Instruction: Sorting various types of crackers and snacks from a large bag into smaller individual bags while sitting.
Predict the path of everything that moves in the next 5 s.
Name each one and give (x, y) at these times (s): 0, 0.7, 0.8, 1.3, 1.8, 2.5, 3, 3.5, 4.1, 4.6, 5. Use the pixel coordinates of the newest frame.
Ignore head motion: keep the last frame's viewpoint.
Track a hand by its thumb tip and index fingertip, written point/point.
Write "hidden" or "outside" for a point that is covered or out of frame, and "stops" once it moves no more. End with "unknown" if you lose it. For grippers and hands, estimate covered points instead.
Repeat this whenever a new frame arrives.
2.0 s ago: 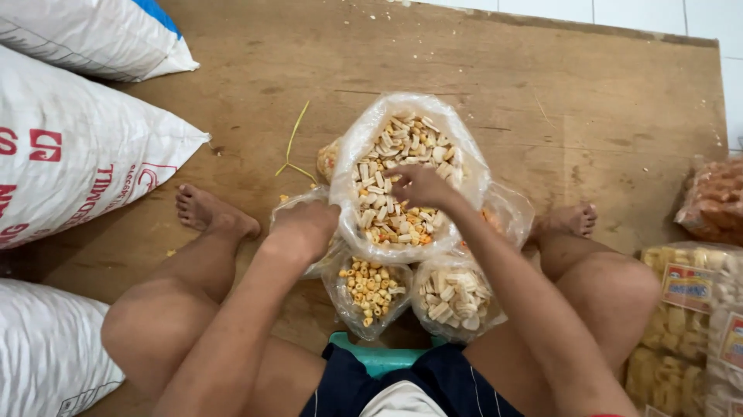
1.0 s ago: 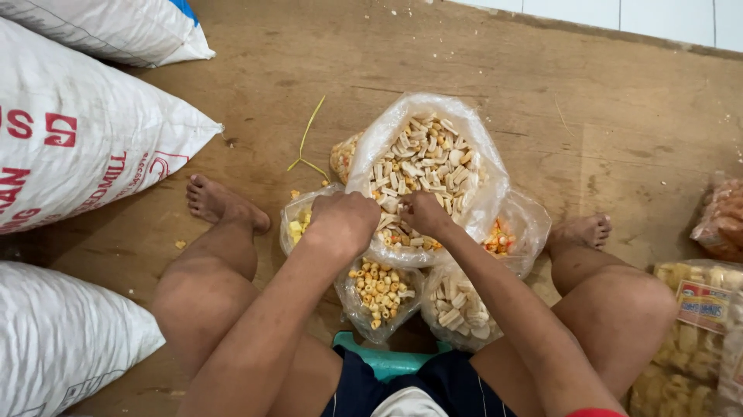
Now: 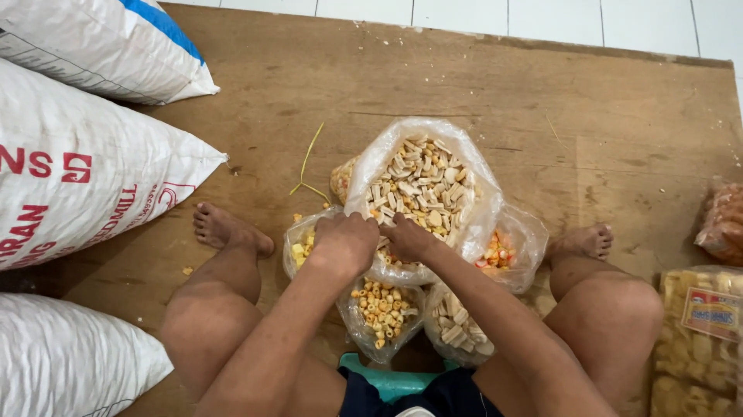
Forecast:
clump of white crackers: hidden hidden hidden hidden (405, 217) (425, 200) (437, 213) (432, 214) (460, 200) (452, 199) (440, 194)
left hand: (362, 250)/(364, 239) (354, 250)/(355, 235) (356, 250)/(357, 236) (360, 249)/(359, 234) (391, 232)/(387, 210) (422, 202)/(425, 188) (347, 227)/(353, 215) (422, 221)/(426, 204) (386, 219)/(379, 215) (400, 246)/(397, 206) (445, 218)/(441, 190)
right hand: (388, 249)/(378, 236) (387, 254)/(380, 239) (388, 252)/(381, 238) (390, 247)/(385, 236) (414, 231)/(410, 216) (433, 209)/(433, 188) (439, 215)/(441, 195) (438, 216)/(438, 192) (455, 210)/(458, 181) (442, 212)/(445, 185) (441, 190)/(446, 173)

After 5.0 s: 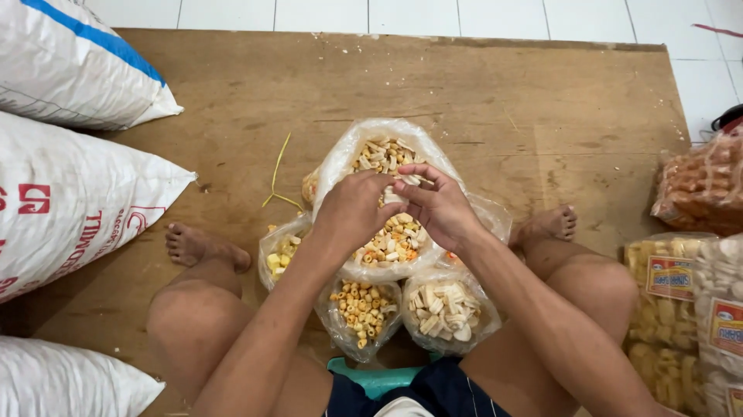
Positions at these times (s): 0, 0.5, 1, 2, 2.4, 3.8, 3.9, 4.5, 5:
clump of white crackers: (395, 189) (391, 192) (392, 183) (405, 185) (411, 189) (419, 201) (421, 199) (435, 188) (426, 190)
left hand: (401, 211)/(395, 185) (382, 216)/(386, 189) (395, 206)/(394, 181) (357, 209)/(356, 187) (294, 255)/(292, 240) (415, 209)/(414, 198) (414, 206)/(415, 196) (426, 194)/(429, 182) (420, 207)/(422, 182)
right hand: (395, 185)/(399, 168) (411, 186)/(407, 167) (395, 189)/(395, 173) (404, 194)/(410, 164) (405, 199)/(411, 170) (415, 214)/(420, 188) (418, 213)/(424, 183) (437, 202)/(448, 177) (427, 204)/(436, 176)

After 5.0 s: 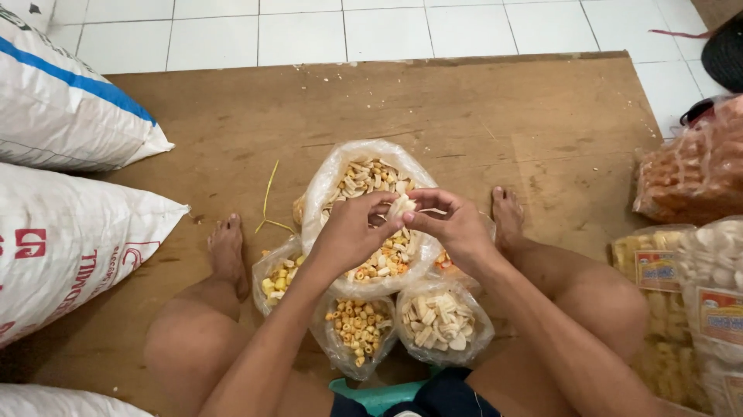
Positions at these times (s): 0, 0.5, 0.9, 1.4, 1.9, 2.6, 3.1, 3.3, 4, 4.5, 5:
clump of white crackers: (402, 207) (340, 236) hidden hidden hidden hidden hidden hidden hidden hidden hidden
left hand: (396, 224)/(397, 201) (340, 250)/(338, 233) (291, 289)/(280, 280) (332, 275)/(320, 264) (355, 270)/(356, 267) (357, 266)/(355, 263) (361, 240)/(364, 231) (356, 238)/(356, 233) (357, 238)/(352, 234) (406, 265)/(403, 258) (388, 239)/(378, 228)
right hand: (404, 221)/(410, 193) (399, 207)/(398, 193) (405, 221)/(403, 205) (392, 268)/(380, 269) (400, 263)/(395, 263) (381, 254)/(373, 250) (384, 257)/(370, 251) (379, 259)/(369, 253) (374, 246)/(370, 234) (430, 302)/(422, 288) (426, 307)/(415, 290)

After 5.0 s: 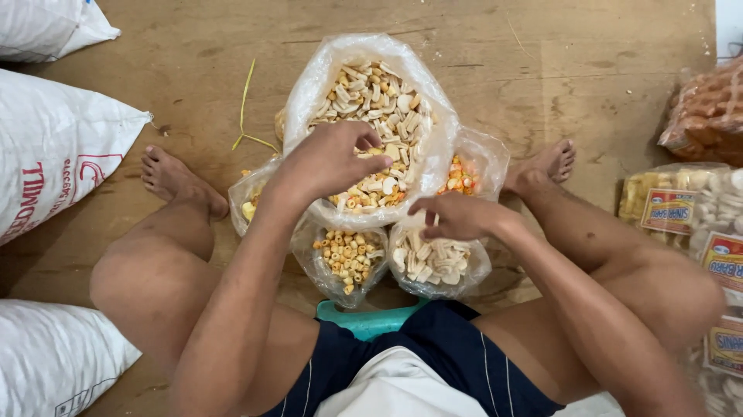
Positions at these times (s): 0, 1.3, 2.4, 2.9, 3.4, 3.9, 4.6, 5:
left hand: (388, 163)/(377, 148) (338, 166)/(334, 163) (352, 152)/(353, 152) (372, 179)/(363, 168) (423, 272)/(420, 243) (405, 237)/(403, 226) (416, 228)/(408, 230) (421, 240)/(411, 245)
right hand: (424, 238)/(413, 219) (387, 159)/(384, 148) (396, 211)/(391, 214) (423, 213)/(426, 201) (456, 262)/(454, 245) (494, 218)/(496, 203) (473, 250)/(479, 245) (475, 234)/(472, 221)

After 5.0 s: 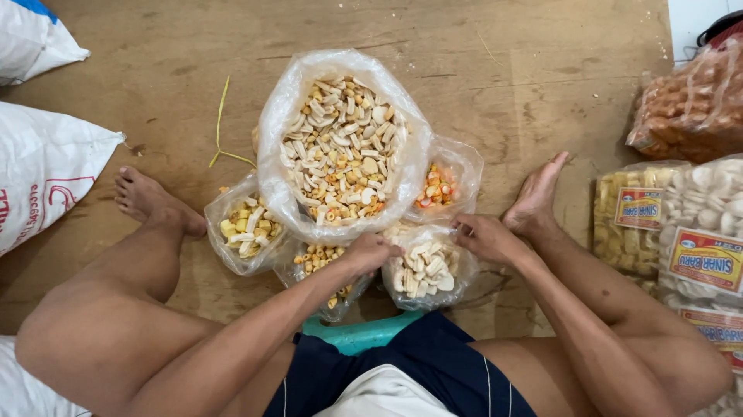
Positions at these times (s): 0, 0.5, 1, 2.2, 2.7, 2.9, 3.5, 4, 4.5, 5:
left hand: (402, 252)/(393, 257) (397, 244)/(382, 244) (390, 271)/(384, 266) (317, 101)/(314, 88) (304, 83)/(306, 81) (286, 80)/(287, 76) (305, 96)/(307, 94) (348, 196)/(350, 178) (347, 201)/(355, 187) (361, 199)/(348, 183)
right hand: (454, 244)/(451, 231) (491, 234)/(498, 225) (460, 275)/(455, 255) (404, 199)/(394, 189) (385, 195)/(370, 186) (387, 190)/(374, 185) (389, 194)/(374, 190) (374, 205)/(359, 193) (368, 204)/(368, 188) (422, 284)/(418, 264)

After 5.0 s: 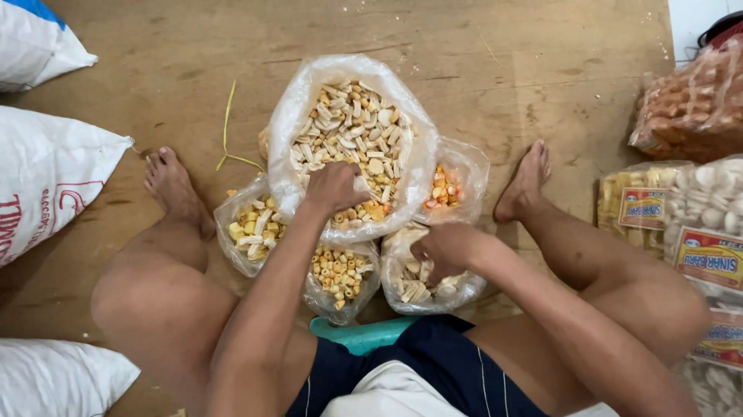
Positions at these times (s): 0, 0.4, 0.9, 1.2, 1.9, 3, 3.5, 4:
left hand: (370, 200)/(356, 184) (414, 289)/(409, 264) (405, 304)/(396, 284) (330, 242)/(328, 218) (326, 213)/(320, 216) (297, 193)/(304, 196) (340, 209)/(347, 211) (351, 218)/(352, 209)
right hand: (433, 284)/(428, 264) (443, 281)/(438, 273) (441, 245)/(421, 243) (392, 185)/(375, 170) (307, 135)/(317, 115) (367, 216)/(357, 201) (398, 220)/(389, 208) (361, 285)/(356, 272)

